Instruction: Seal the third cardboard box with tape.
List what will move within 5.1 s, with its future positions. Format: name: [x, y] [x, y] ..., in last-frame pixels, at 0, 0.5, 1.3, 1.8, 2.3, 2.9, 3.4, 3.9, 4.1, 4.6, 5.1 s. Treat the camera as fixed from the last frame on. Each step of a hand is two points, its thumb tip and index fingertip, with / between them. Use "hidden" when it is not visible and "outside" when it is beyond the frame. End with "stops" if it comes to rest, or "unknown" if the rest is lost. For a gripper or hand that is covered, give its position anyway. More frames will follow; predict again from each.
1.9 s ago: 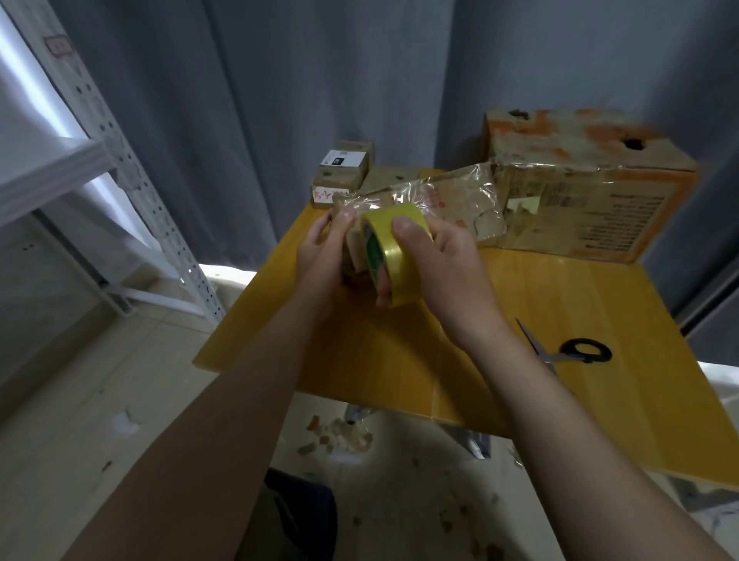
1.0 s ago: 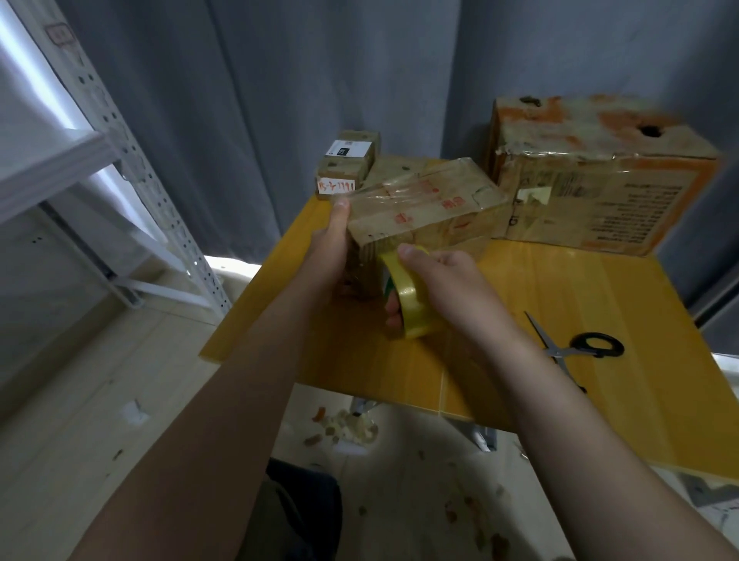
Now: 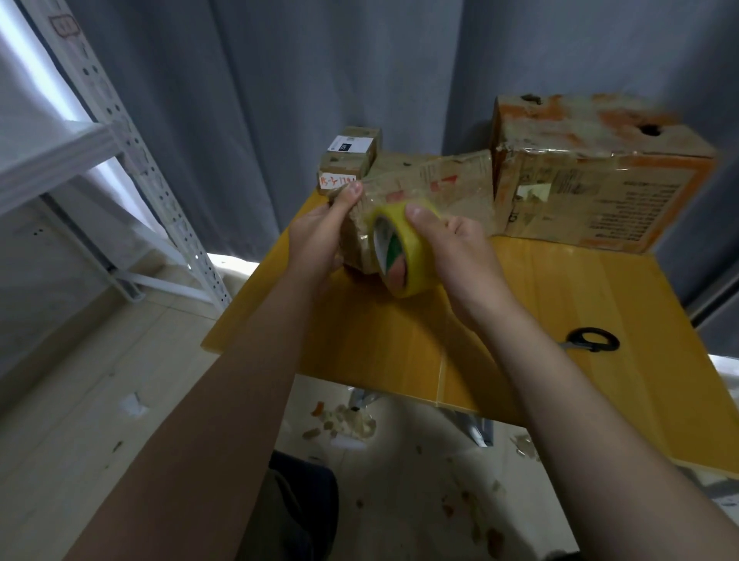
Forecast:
medium brown cardboard box with shipping label: [423, 208] [428, 207] [439, 226] [435, 227] [426, 223] [426, 210] [430, 216] stops
yellow packing tape roll: [403, 248] [421, 297] [417, 311] [419, 311] [410, 265] [421, 313] [417, 306] [409, 275] [403, 280] [407, 309] [422, 256]
left hand: [363, 191]/[363, 204] [371, 173]/[368, 207] [356, 183]/[378, 238] [392, 268]/[373, 194] [366, 212]/[353, 196] [361, 185]/[370, 208] [354, 180]/[383, 227] [366, 183]/[356, 193] [385, 229]/[372, 194] [375, 229]/[356, 202] [372, 181]/[364, 188]
right hand: [411, 207]/[396, 247] [423, 240]/[428, 308] [405, 255]/[400, 302] [405, 253]/[397, 290] [407, 230]/[392, 266] [405, 257]/[410, 298] [406, 254]/[405, 301] [410, 248]/[399, 271] [403, 248]/[391, 271] [404, 260]/[392, 300] [421, 247]/[405, 256]

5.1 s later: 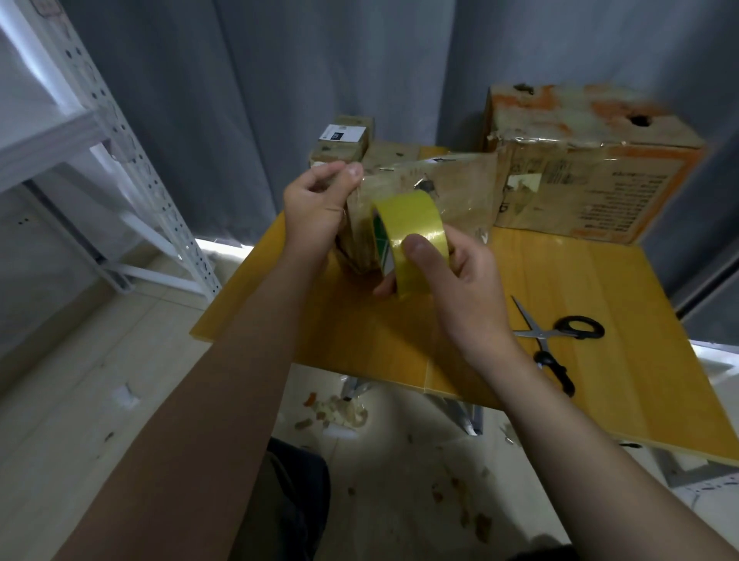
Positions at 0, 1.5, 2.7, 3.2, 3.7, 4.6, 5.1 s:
medium brown cardboard box with shipping label: [416, 208] [415, 222] [435, 231] [450, 249] [455, 252] [440, 261] [440, 261]
yellow packing tape roll: [410, 243] [407, 304] [378, 323] [393, 352] [365, 374] [370, 369] [371, 362]
black-handled scissors: [547, 335] [547, 335] [547, 335] [547, 335] [547, 335] [548, 339] [587, 414]
left hand: [362, 169]/[354, 176] [336, 177]/[344, 228] [374, 207]/[349, 185] [390, 214]/[365, 188] [372, 192]/[353, 207] [379, 316]/[391, 342] [378, 311]/[390, 324]
right hand: [409, 234]/[393, 243] [395, 246]/[390, 296] [364, 268]/[347, 292] [390, 302]/[363, 330] [369, 314]/[350, 332] [544, 364]/[584, 359] [577, 427]/[610, 432]

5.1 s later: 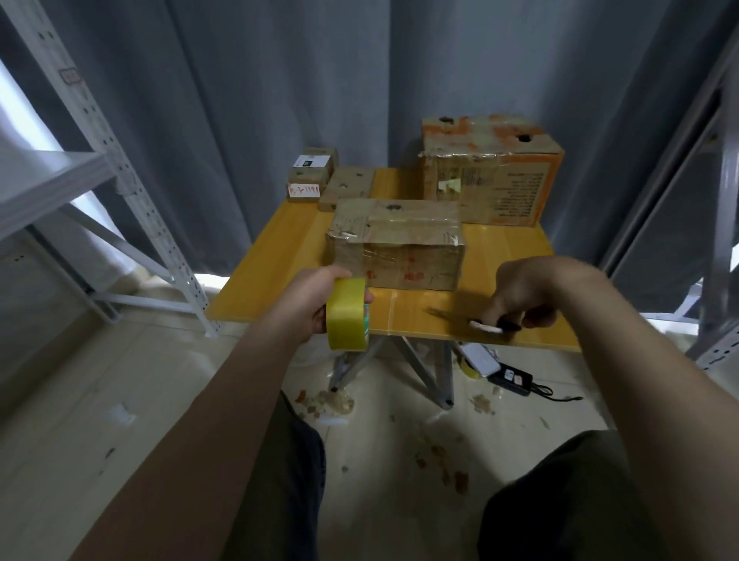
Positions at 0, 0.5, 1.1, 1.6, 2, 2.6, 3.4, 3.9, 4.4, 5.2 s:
yellow packing tape roll: [348, 313] [332, 317] [329, 323] [309, 337] [309, 354] [298, 314] [304, 240] [287, 245] [280, 254] [339, 234]
black-handled scissors: [491, 323] [403, 275] [393, 270] [400, 272] [395, 292] [382, 315] [486, 278] stops
left hand: [349, 274]/[359, 287] [338, 272]/[339, 281] [340, 275]/[336, 285] [344, 293]/[326, 296] [341, 308]/[324, 311] [317, 261]/[316, 270] [317, 200]/[310, 191] [288, 215]/[283, 205] [280, 223]/[283, 223] [340, 202]/[324, 184]
right hand: [487, 334]/[507, 333] [401, 286]/[420, 297] [394, 274]/[404, 285] [404, 284]/[416, 288] [400, 322]/[407, 295] [404, 336]/[389, 299] [481, 290]/[504, 284] [370, 210]/[379, 190] [337, 280]/[315, 213] [345, 190]/[349, 197]

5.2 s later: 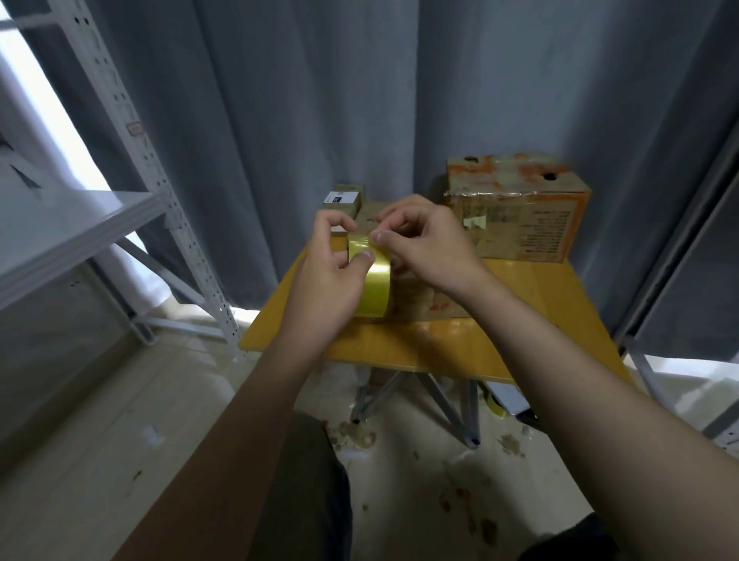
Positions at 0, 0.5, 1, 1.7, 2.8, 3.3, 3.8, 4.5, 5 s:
medium brown cardboard box with shipping label: [421, 287] [421, 287] [421, 287] [414, 269] [389, 223] [405, 229] [397, 219] [401, 227] [408, 222]
yellow packing tape roll: [368, 276] [429, 258] [523, 192] hidden [528, 266] stops
left hand: [370, 247]/[356, 231] [435, 224]/[424, 218] [521, 178]/[518, 152] [425, 281]/[416, 220] [398, 239]/[357, 233] [394, 247]/[366, 231] [408, 225]/[354, 216] [404, 242]/[368, 229] [396, 232]/[369, 217]
right hand: [375, 234]/[378, 240] [438, 212]/[440, 217] [524, 180]/[563, 157] [492, 246]/[504, 224] [417, 217]/[430, 222] [442, 226]/[433, 230] [422, 211]/[433, 209] [447, 218]/[439, 247] [446, 216]/[422, 232]

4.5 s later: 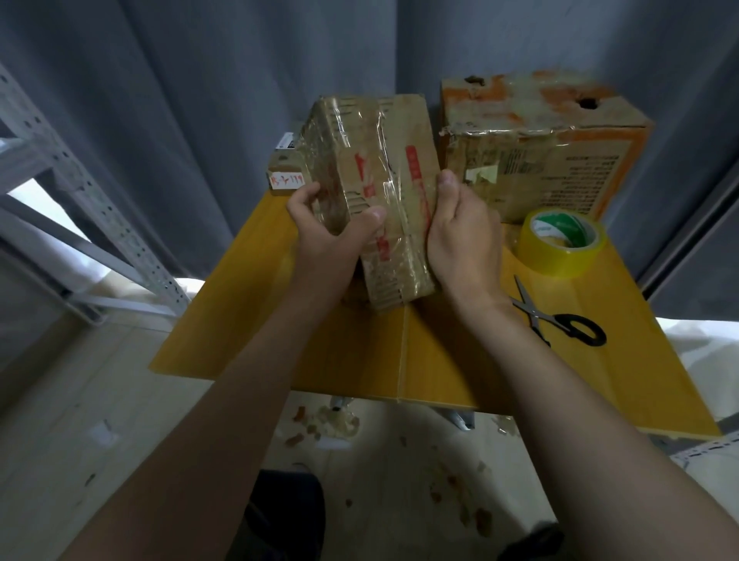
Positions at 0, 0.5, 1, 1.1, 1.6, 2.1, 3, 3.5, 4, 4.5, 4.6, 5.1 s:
medium brown cardboard box with shipping label: [372, 197] [384, 186] [359, 180] [365, 189] [390, 196] [390, 165] [372, 207] [389, 212] [285, 187] [384, 120] [392, 123] [401, 148]
left hand: [380, 212]/[327, 191] [368, 198]/[326, 172] [393, 193]/[325, 185] [400, 203]/[330, 186] [400, 209]/[347, 186] [366, 199]/[330, 164] [383, 213]/[334, 204] [366, 212]/[344, 207] [261, 179]/[259, 198] [281, 164]/[288, 175] [284, 178]/[290, 188] [308, 196]/[316, 197]
right hand: [446, 172]/[434, 216] [445, 168]/[408, 194] [399, 170]/[429, 165] [414, 170]/[430, 192] [480, 162]/[469, 220] [451, 152]/[438, 168] [447, 172]/[430, 221] [449, 199]/[440, 233] [372, 216]/[383, 217] [381, 133]/[383, 167] [384, 130]/[387, 165] [401, 155]/[403, 165]

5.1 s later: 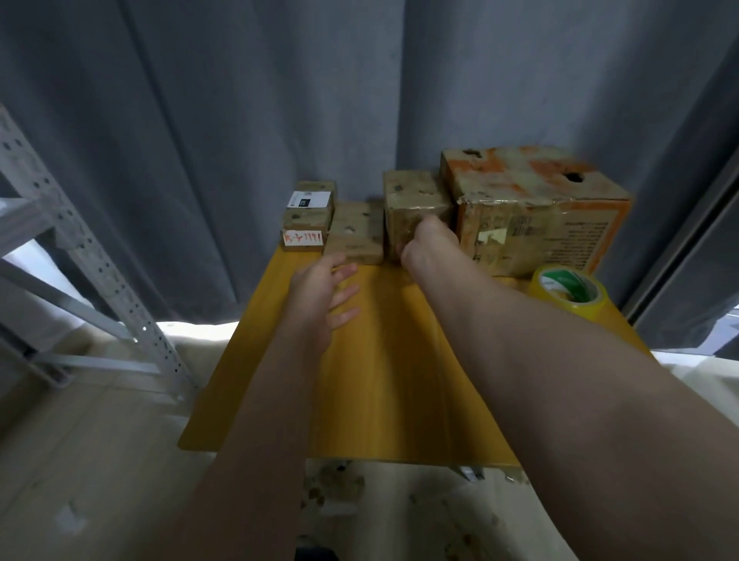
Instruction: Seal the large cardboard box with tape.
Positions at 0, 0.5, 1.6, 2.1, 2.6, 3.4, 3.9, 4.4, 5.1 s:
medium brown cardboard box with shipping label: [416, 212] [430, 198] stops
large cardboard box with orange patches: [532, 211] [532, 211] [623, 126] [545, 120] [419, 342] [410, 326] [411, 329] [389, 348] [385, 347]
left hand: [339, 259]/[344, 258] [417, 230]/[421, 225] [544, 114]/[532, 101] [401, 117]/[384, 150] [292, 336]/[286, 358] [361, 285]/[323, 262] [370, 284]/[335, 250] [364, 279]/[325, 248] [367, 259]/[341, 240]
right hand: [417, 218]/[415, 225] [493, 216]/[485, 210] [735, 128]/[736, 131] [731, 131]/outside [560, 317]/[580, 319] [474, 285]/[467, 282] [462, 292]/[470, 296] [457, 324]/[474, 329] [473, 326]/[482, 336]

